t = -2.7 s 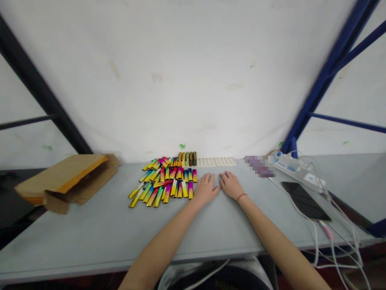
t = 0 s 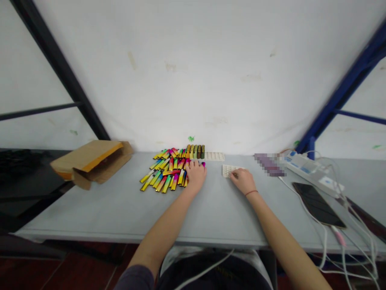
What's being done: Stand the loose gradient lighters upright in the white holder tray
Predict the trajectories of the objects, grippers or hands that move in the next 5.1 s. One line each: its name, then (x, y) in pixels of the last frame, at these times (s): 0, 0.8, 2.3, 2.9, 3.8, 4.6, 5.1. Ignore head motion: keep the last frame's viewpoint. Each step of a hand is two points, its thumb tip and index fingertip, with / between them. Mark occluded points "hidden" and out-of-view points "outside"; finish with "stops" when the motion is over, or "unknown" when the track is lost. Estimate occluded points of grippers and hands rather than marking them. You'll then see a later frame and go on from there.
magenta-gold gradient lighter: (204, 167) (210, 168) (208, 172) (209, 172) (213, 172) (227, 170) (240, 167)
left hand: (205, 168)/(203, 168) (209, 171)/(208, 169) (208, 161)/(211, 170) (208, 161)/(211, 170) (211, 160)/(215, 167) (225, 176)/(224, 165) (225, 187)/(227, 179)
right hand: (232, 174)/(232, 176) (239, 172)/(242, 166) (239, 173)/(242, 169) (239, 172)/(241, 169) (236, 173)/(238, 170) (226, 173)/(225, 172) (238, 168)/(238, 168)

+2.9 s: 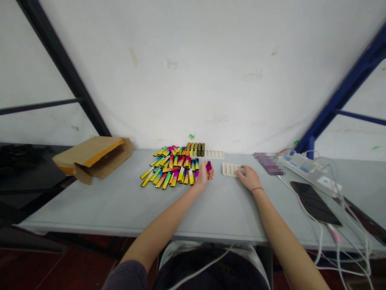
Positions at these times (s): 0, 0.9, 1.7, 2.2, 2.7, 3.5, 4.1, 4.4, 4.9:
white holder tray: (232, 170) (229, 171) (227, 172) (227, 172) (227, 172) (227, 172) (227, 172) stops
magenta-gold gradient lighter: (209, 168) (212, 168) (226, 166) (239, 164) (237, 164) (234, 164) stops
magenta-gold gradient lighter: (197, 176) (197, 176) (197, 176) (197, 176) (197, 176) (198, 177) (208, 170) (205, 170) (203, 169)
left hand: (207, 158)/(210, 168) (210, 157)/(214, 165) (224, 174)/(223, 163) (224, 185)/(226, 177) (224, 184)/(226, 175) (202, 176)/(200, 173) (207, 157)/(211, 168) (203, 158)/(205, 171) (200, 159)/(204, 170)
right hand: (238, 171)/(240, 168) (235, 171)/(238, 168) (225, 171)/(224, 170) (237, 167)/(237, 167) (234, 170)/(235, 167) (230, 179)/(234, 169) (230, 180)/(233, 167) (228, 180)/(235, 161) (228, 180)/(235, 161)

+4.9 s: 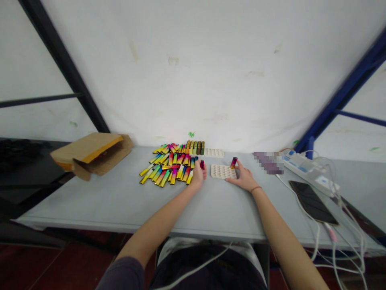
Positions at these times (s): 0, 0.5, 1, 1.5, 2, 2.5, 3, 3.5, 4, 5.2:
magenta-gold gradient lighter: (202, 167) (209, 164) (226, 166) stops
blue-gold gradient lighter: (197, 160) (197, 160) (197, 160) (197, 160) (197, 160) (205, 166) (202, 162) (209, 161) (204, 162) (222, 167)
left hand: (200, 157)/(203, 168) (212, 159)/(213, 162) (227, 167)/(229, 164) (226, 168)/(228, 161) (199, 164)/(198, 163) (202, 168)/(203, 166) (203, 163)/(204, 164) (210, 156)/(209, 159) (201, 152)/(205, 161) (222, 166)/(223, 162)
right hand: (227, 179)/(235, 159) (224, 180)/(232, 159) (220, 182)/(229, 160) (220, 182)/(229, 160) (220, 181)/(228, 160) (221, 181)/(228, 160) (221, 181)/(228, 160) (220, 180)/(227, 160) (221, 180)/(226, 161) (222, 182)/(224, 163)

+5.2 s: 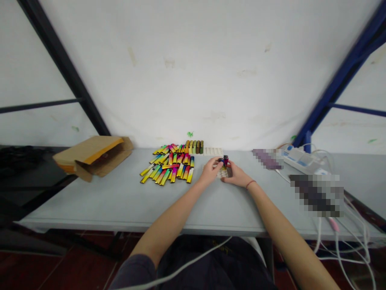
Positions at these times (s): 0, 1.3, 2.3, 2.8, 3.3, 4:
blue-gold gradient lighter: (192, 160) (198, 161) (196, 159) (197, 160) (221, 162) (225, 166)
left hand: (221, 163)/(222, 160) (198, 162)/(197, 160) (193, 153)/(197, 159) (194, 152)/(198, 159) (221, 161)/(220, 159) (221, 166)/(224, 161)

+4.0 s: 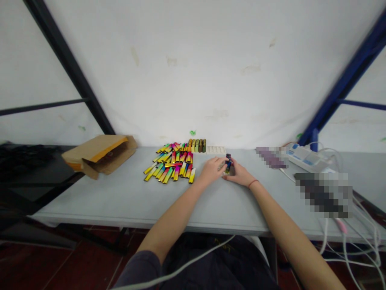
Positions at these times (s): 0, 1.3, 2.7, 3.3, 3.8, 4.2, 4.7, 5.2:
silver-gold gradient lighter: (192, 176) (190, 153) (197, 157) (196, 157) (211, 156) (224, 166) stops
left hand: (224, 165)/(227, 159) (188, 146)/(188, 147) (194, 148)/(198, 156) (194, 151)/(198, 158) (217, 156)/(217, 156) (226, 167)/(227, 165) (223, 167)/(226, 162) (185, 157)/(184, 158)

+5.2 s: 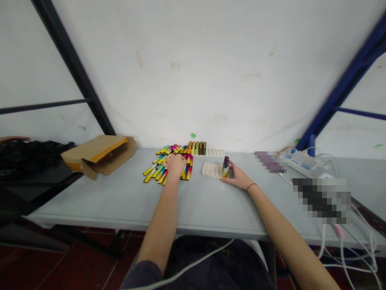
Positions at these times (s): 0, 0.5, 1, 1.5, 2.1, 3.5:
magenta-gold gradient lighter: (176, 174) (176, 174) (178, 167) (202, 153) (198, 160) (207, 159)
left hand: (185, 159)/(184, 160) (180, 171)/(176, 174) (179, 168)/(177, 167) (208, 151)/(206, 153) (196, 151)/(199, 162) (209, 156)/(209, 158)

